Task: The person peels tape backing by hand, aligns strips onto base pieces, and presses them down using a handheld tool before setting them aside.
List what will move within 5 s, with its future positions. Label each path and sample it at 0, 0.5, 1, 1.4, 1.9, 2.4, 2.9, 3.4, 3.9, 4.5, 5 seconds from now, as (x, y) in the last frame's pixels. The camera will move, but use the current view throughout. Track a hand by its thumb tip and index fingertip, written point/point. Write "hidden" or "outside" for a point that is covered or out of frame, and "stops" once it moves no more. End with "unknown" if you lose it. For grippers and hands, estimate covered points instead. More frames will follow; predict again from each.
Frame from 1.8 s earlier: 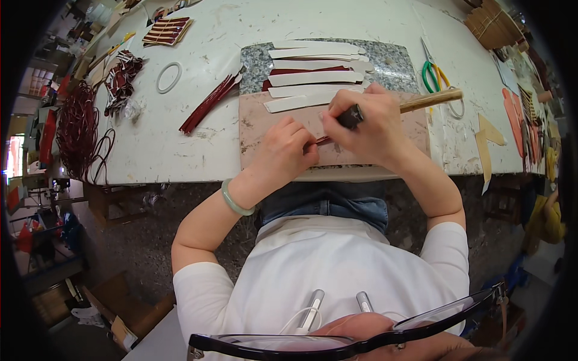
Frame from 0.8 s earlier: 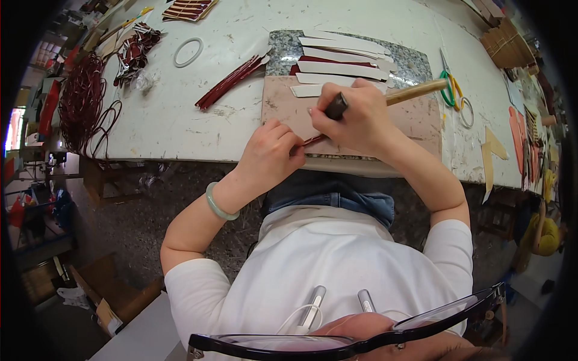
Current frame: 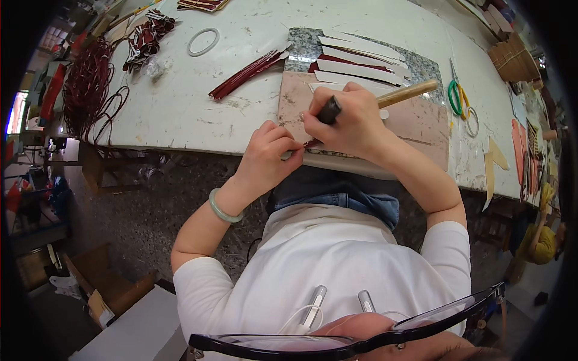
hammer with black head and wooden handle: (331, 110) (318, 120) (409, 114) (442, 126) (446, 129) (444, 127) (443, 129) (444, 131) (441, 134) (444, 132) (417, 116)
red strip with white backing: (315, 142) (334, 131) (348, 135) (249, 72) hidden hidden hidden hidden hidden hidden hidden
red strip with white backing: (332, 88) (332, 88) (332, 88) (332, 88) (332, 88) (332, 88) (332, 88) (332, 88) (360, 92) (353, 106) (337, 136)
left hand: (297, 153)/(297, 151) (280, 150)/(278, 142) (309, 150)/(306, 143) (167, 70)/(164, 67) (153, 74)/(154, 69) (151, 68)/(148, 75) (143, 63)/(141, 62) (323, 50)/(309, 50) (375, 99)/(376, 87) (379, 118)/(383, 104) (369, 145)/(376, 135)
right hand: (304, 119)/(318, 121) (291, 131)/(305, 130) (385, 103)/(392, 110) (434, 111)/(438, 119) (433, 113)/(436, 121) (432, 111)/(434, 121) (431, 112)/(432, 121) (430, 113)/(434, 122) (427, 117)/(431, 124) (429, 117)/(433, 123) (397, 113)/(404, 117)

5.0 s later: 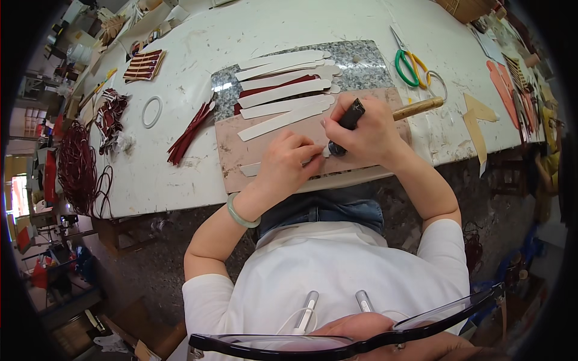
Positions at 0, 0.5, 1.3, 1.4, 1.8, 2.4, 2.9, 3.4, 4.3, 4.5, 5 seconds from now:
hammer with black head and wooden handle: (352, 116) (347, 120) (356, 131) (352, 127) (347, 127) (307, 138) (277, 145) (269, 144) (314, 125) (382, 113) (403, 121)
red strip with white backing: (287, 161) (287, 160) (289, 160) (290, 160) (302, 157) (284, 163) (274, 169) (269, 169) (295, 160) (196, 126) hidden
left hand: (318, 160)/(321, 148) (320, 161)/(322, 151) (320, 156)/(319, 151) (316, 158)/(316, 152) (308, 161)/(306, 158) (285, 166)/(284, 163) (267, 176)/(264, 175) (256, 183)/(253, 183) (256, 178)/(250, 176) (185, 157)/(179, 153) (314, 112)/(306, 101)
right hand: (328, 123)/(338, 122) (322, 125)/(335, 124) (327, 133)/(342, 136) (324, 131)/(339, 134) (315, 131)/(330, 135) (284, 140)/(296, 142) (259, 150)/(271, 150) (240, 160)/(254, 157) (279, 130)/(292, 131) (356, 102)/(366, 108) (382, 107)/(387, 114)

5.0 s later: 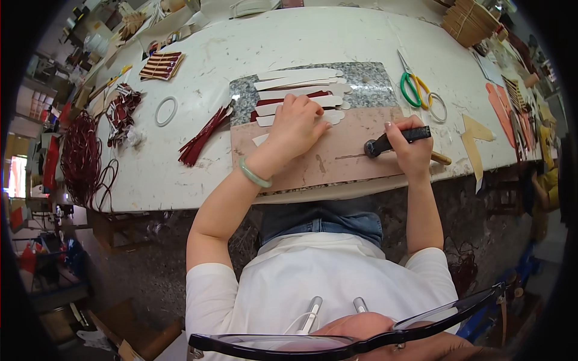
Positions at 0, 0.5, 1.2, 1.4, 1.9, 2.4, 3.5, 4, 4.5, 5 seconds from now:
hammer with black head and wooden handle: (406, 137) (379, 132) (353, 125) (362, 130) (353, 130) (344, 129) (284, 142) (272, 142) (262, 145) (276, 142)
red strip with white backing: (300, 127) (300, 159) (299, 160) (298, 158) (298, 162) (304, 160) (276, 170) (273, 171) (269, 171) (278, 165)
left hand: (325, 126)/(318, 115) (324, 157)/(326, 148) (329, 166)/(328, 159) (326, 161)/(326, 156) (323, 160)/(324, 154) (310, 163)/(308, 158) (271, 171)/(271, 169) (258, 173)/(257, 171) (253, 178)/(254, 172) (259, 174)/(256, 166)
right hand: (388, 124)/(392, 130) (355, 127)/(363, 129) (330, 128)/(341, 129) (338, 133)/(349, 133) (329, 131)/(340, 134) (316, 134)/(329, 133) (265, 151)/(278, 150) (251, 153)/(264, 151) (242, 156)/(254, 154) (257, 149)/(266, 147)

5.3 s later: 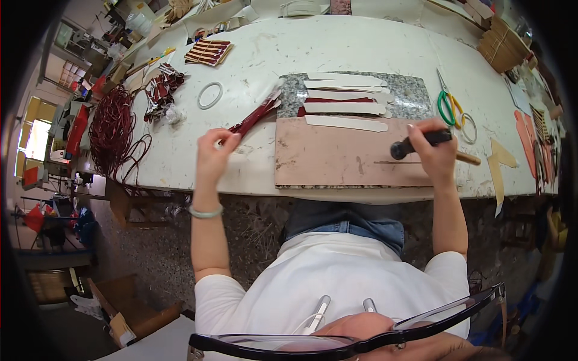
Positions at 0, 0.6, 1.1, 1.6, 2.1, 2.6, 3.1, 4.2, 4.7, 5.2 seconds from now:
hammer with black head and wooden handle: (429, 141) (437, 150) (420, 144) (398, 138) (402, 142) (399, 149) (395, 143) (356, 142) (336, 147) (321, 150)
red strip with white backing: (345, 107) (344, 108) (341, 165) (338, 169) (338, 167) (337, 169) (349, 169) (332, 171) (320, 177) (311, 178)
left hand: (239, 141)/(234, 139) (362, 117)/(361, 104) (363, 173)/(365, 160) (364, 179)/(369, 167) (365, 174)/(366, 167) (363, 172)/(364, 168) (354, 173)/(356, 169) (319, 180)/(318, 177) (304, 187)/(303, 185) (298, 189)/(296, 187)
right hand: (411, 127)/(416, 133) (421, 136)/(425, 142) (396, 139)/(403, 142) (378, 139)/(386, 141) (381, 142)/(390, 144) (378, 147)/(388, 150) (372, 144)/(384, 146) (336, 143)/(348, 147) (314, 151)/(326, 155) (300, 157)/(310, 159)

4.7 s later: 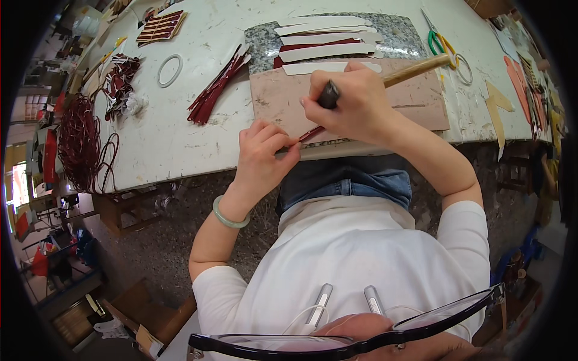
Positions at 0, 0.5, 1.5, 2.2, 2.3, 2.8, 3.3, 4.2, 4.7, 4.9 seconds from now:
hammer with black head and wooden handle: (330, 95) (311, 100) (392, 78) (439, 90) (439, 87) (388, 75) (384, 75) (391, 79) (373, 78) (358, 90)
red strip with white backing: (312, 133) (303, 136) (327, 108) hidden hidden hidden hidden hidden hidden hidden
red strip with white backing: (328, 68) (328, 68) (328, 68) (329, 71) (330, 76) (324, 120) (324, 119) (338, 116) (333, 115) (326, 120)
left hand: (295, 147)/(294, 146) (288, 150)/(287, 149) (290, 135)/(283, 131) (352, 71)/(351, 63) (352, 77)/(352, 67) (349, 116)/(357, 107) (354, 122)/(359, 112) (347, 118)/(347, 115) (328, 120)/(329, 116) (324, 121)/(326, 116)
right hand: (302, 103)/(318, 105) (286, 112)/(300, 113) (364, 74)/(371, 77) (419, 75)/(423, 82) (419, 73)/(423, 81) (366, 78)/(375, 79) (363, 78)/(374, 78) (364, 85)/(378, 84) (346, 81)/(360, 85) (331, 92)/(346, 94)

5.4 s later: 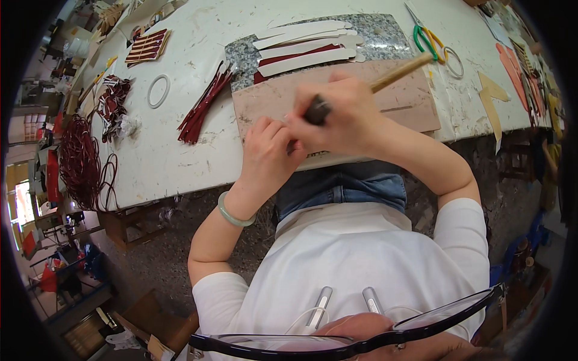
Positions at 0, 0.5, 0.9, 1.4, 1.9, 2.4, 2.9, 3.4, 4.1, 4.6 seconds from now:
hammer with black head and wooden handle: (318, 109) (295, 115) (278, 114) (263, 133) (262, 141) (422, 80) (425, 87) (416, 79) (411, 58) (369, 51)
red strip with white backing: (299, 142) (288, 149) (281, 151) (297, 140) (291, 141) (220, 109) (219, 110) (219, 110) (219, 110) hidden
red strip with white backing: (307, 60) (307, 60) (307, 60) (307, 60) (307, 60) (307, 60) (308, 61) (329, 119) (320, 80) (317, 28)
flat dark red strip: hidden hidden hidden hidden hidden (300, 44) (300, 44) (336, 106) (324, 71) (331, 78)
left hand: (295, 143)/(294, 140) (280, 153)/(280, 150) (271, 161)/(270, 160) (266, 166)/(264, 164) (232, 151)/(228, 142) (190, 137)/(184, 136) (330, 68)/(326, 55) (355, 121)/(355, 105) (343, 77)/(345, 74) (294, 40)/(298, 33)
right hand: (291, 115)/(307, 114) (271, 120)/(287, 118) (257, 130)/(271, 128) (246, 142)/(259, 138) (243, 155)/(255, 150) (399, 69)/(404, 75) (404, 73)/(410, 80) (392, 71)/(400, 76) (384, 52)/(394, 58) (347, 50)/(360, 54)

